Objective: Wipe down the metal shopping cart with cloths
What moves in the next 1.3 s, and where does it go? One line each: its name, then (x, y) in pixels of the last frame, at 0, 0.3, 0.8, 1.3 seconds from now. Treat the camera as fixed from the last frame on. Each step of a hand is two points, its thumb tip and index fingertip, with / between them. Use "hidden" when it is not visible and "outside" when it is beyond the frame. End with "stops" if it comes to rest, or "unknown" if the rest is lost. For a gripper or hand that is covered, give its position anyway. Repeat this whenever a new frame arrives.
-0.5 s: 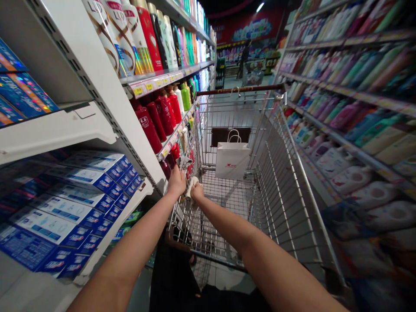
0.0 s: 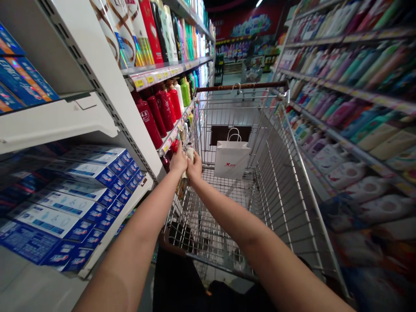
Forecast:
cream cloth: (190, 157) (190, 159) (192, 162) (189, 168)

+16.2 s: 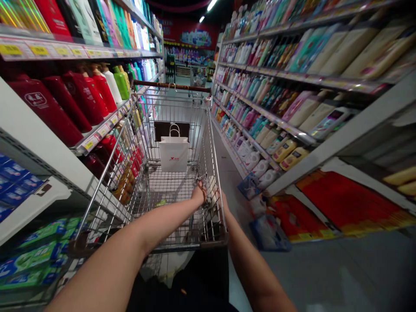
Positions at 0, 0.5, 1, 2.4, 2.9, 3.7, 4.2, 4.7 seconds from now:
gray cloth: hidden (206, 166) (203, 166) (204, 159) (206, 168) (207, 175) (206, 177) (206, 179)
cream cloth: hidden hidden (218, 163) (212, 156) (216, 166) (217, 179) (221, 179) (216, 182)

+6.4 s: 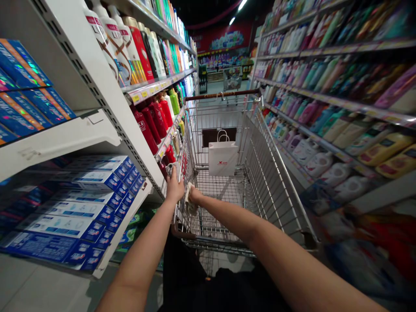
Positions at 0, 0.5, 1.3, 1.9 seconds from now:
cream cloth: (189, 196) (186, 169) (184, 171) (188, 184)
left hand: (181, 179)/(173, 166) (182, 179)/(173, 167) (179, 172)/(172, 163) (179, 168)/(174, 159)
right hand: (184, 188)/(183, 186) (185, 176)/(185, 165) (183, 174)/(184, 165) (187, 185)/(186, 177)

